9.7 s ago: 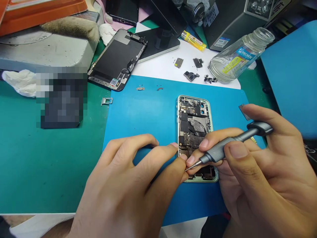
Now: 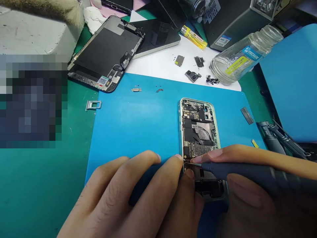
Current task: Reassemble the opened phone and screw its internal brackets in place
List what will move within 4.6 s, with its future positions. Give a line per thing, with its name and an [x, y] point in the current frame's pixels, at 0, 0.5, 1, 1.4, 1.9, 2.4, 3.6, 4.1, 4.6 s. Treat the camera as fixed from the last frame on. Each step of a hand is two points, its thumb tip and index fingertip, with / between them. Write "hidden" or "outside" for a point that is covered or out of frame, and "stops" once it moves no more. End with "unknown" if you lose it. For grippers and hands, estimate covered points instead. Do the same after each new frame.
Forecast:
gray precision screwdriver: hidden hidden [273, 156] [260, 190] [244, 197] [253, 161] hidden [250, 139] [250, 139]
gray precision screwdriver: [270, 139] [270, 139] [270, 139] [270, 139] [270, 139] [270, 139] [258, 165] [261, 164] [247, 158]

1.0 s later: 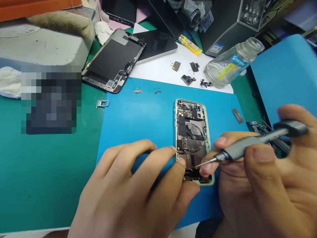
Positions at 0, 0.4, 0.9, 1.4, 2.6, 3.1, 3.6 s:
gray precision screwdriver: [250, 145] [234, 169] [223, 176] [242, 155] hidden [241, 137] [241, 137]
gray precision screwdriver: [254, 128] [254, 128] [254, 128] [254, 128] [235, 152] [237, 151] [228, 147]
left hand: [181, 171]/[185, 163] [180, 181]/[188, 171] [177, 173]/[186, 170] [147, 194]/[122, 230] unknown

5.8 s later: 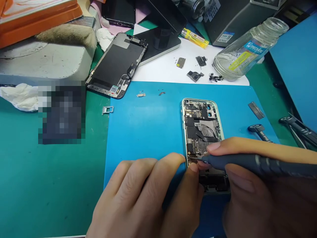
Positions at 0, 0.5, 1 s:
left hand: [183, 189]/[193, 170] [188, 181]/[196, 169] unknown

